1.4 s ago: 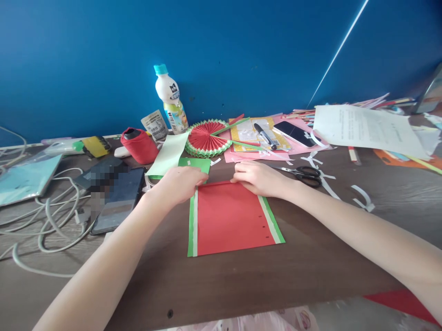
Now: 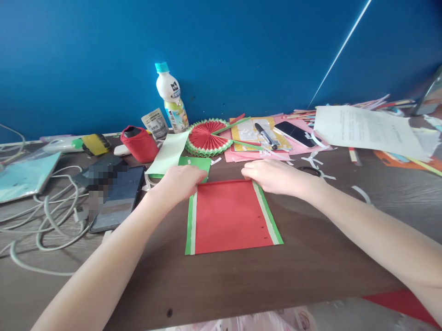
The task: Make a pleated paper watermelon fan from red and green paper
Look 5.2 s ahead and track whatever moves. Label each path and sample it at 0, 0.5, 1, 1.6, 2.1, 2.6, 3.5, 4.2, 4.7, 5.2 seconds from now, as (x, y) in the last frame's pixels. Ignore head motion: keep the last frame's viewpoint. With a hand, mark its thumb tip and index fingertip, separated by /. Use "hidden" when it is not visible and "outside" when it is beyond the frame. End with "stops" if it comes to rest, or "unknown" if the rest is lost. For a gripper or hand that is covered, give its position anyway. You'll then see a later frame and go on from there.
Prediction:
red paper sheet with green edges: (230, 215) (236, 222) (239, 228) (229, 222) (220, 217) (219, 222) (216, 216) (213, 213) (211, 208) (209, 210)
left hand: (188, 185)/(195, 186) (189, 187)/(192, 191) (215, 191)/(216, 190) (224, 183)/(222, 188) (221, 182)/(215, 183) (225, 178)/(224, 186) (223, 177)/(224, 181) (222, 177)/(223, 179) (219, 174)/(224, 176) (222, 175)/(226, 179)
right hand: (262, 176)/(253, 183) (270, 180)/(262, 191) (258, 177)/(253, 183) (250, 168)/(245, 174) (240, 168)/(238, 171) (239, 172)/(241, 178) (240, 177)/(235, 176) (239, 177)/(230, 176) (238, 173)/(230, 172) (237, 178)/(230, 177)

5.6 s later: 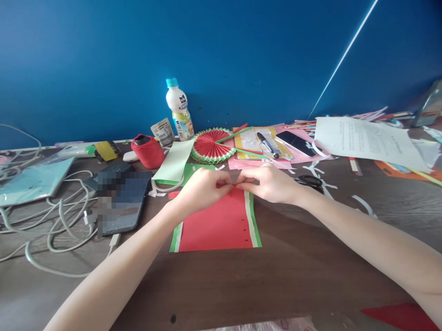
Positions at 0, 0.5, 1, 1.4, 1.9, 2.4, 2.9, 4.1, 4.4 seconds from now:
red paper sheet with green edges: (214, 220) (219, 218) (221, 214) (227, 221) (232, 218) (231, 217) (231, 221) (240, 219) (244, 220)
left hand: (230, 185)/(232, 191) (227, 185)/(229, 190) (223, 185)/(221, 190) (228, 189)/(225, 196) (226, 188)/(225, 193) (226, 186)/(228, 195) (227, 188)/(228, 200) (225, 188)/(223, 200) (227, 190)/(224, 201)
right hand: (239, 186)/(237, 190) (241, 184)/(242, 187) (243, 181)/(245, 186) (240, 188)/(236, 189) (240, 184)/(239, 188) (241, 186)/(236, 188) (239, 188)/(238, 192) stops

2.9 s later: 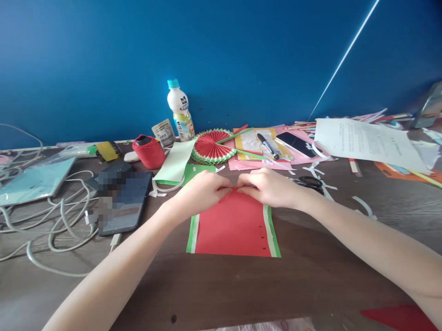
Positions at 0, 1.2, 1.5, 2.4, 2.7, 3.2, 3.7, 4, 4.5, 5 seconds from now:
red paper sheet with green edges: (232, 221) (240, 219) (244, 221) (250, 220) (252, 227) (254, 224) (253, 222) (254, 224) (250, 223) (255, 215)
left hand: (228, 188)/(229, 200) (226, 189)/(223, 200) (227, 190)/(225, 201) (226, 191)/(223, 199) (229, 191)/(226, 201) (226, 189)/(226, 196) (222, 189)/(223, 196) (223, 191)/(222, 198) (219, 186)/(217, 195) (219, 185)/(222, 192)
right hand: (240, 188)/(239, 192) (239, 189)/(237, 191) (238, 189)/(236, 192) (240, 188)/(241, 194) (236, 194)/(239, 199) (238, 190)/(237, 196) (241, 187)/(240, 194) (242, 189)/(244, 196) (250, 184)/(253, 193) (239, 181)/(236, 183)

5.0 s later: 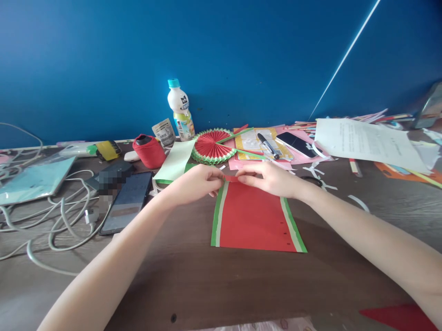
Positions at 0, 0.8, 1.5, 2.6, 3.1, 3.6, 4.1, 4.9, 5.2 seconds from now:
red paper sheet with green edges: (255, 214) (255, 226) (231, 203) (230, 151) (228, 175) (230, 176) (229, 179) stops
left hand: (219, 184)/(222, 191) (233, 180)/(225, 191) (206, 171)/(203, 174) (199, 158)/(202, 160) (217, 200)/(219, 199) (227, 198)/(224, 198) (226, 195)/(224, 200) (222, 202)/(218, 203) (221, 202)/(218, 203)
right hand: (239, 180)/(236, 183) (237, 184)/(236, 187) (256, 177)/(250, 177) (264, 152)/(255, 155) (258, 192)/(243, 194) (241, 198)/(242, 198) (243, 195)/(246, 197) (241, 198)/(246, 195) (241, 199)/(246, 196)

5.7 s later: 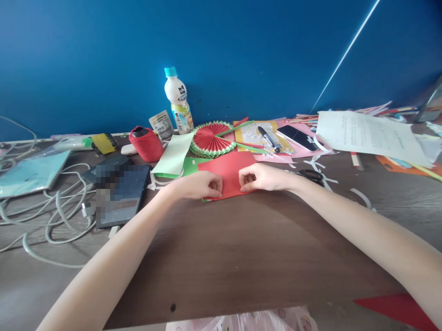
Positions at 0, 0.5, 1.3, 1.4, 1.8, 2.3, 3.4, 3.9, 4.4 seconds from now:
left hand: (221, 196)/(216, 196) (221, 197)/(216, 197) (220, 198)/(216, 197) (220, 198)/(216, 197) (213, 198)/(210, 198) (211, 198)/(209, 199) (206, 199)/(209, 198) (203, 201)/(202, 198) (220, 199)/(221, 202)

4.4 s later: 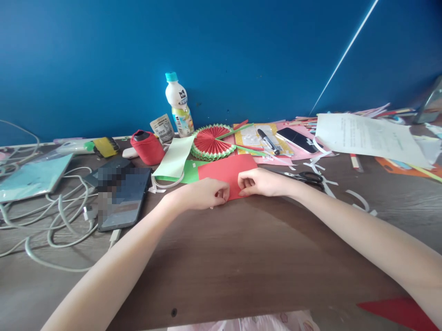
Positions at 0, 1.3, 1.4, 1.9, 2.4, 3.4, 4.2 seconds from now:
left hand: (221, 202)/(222, 205) (212, 201)/(216, 203) (212, 201)/(216, 203) (214, 201)/(220, 200) (229, 193)/(241, 184) (245, 219)/(236, 189) (216, 204)/(214, 203)
right hand: (239, 196)/(245, 191) (256, 188)/(259, 187) (258, 189)/(259, 188) (260, 189)/(264, 186) (258, 190)/(274, 184) (247, 193)/(258, 185) (267, 188)/(279, 180)

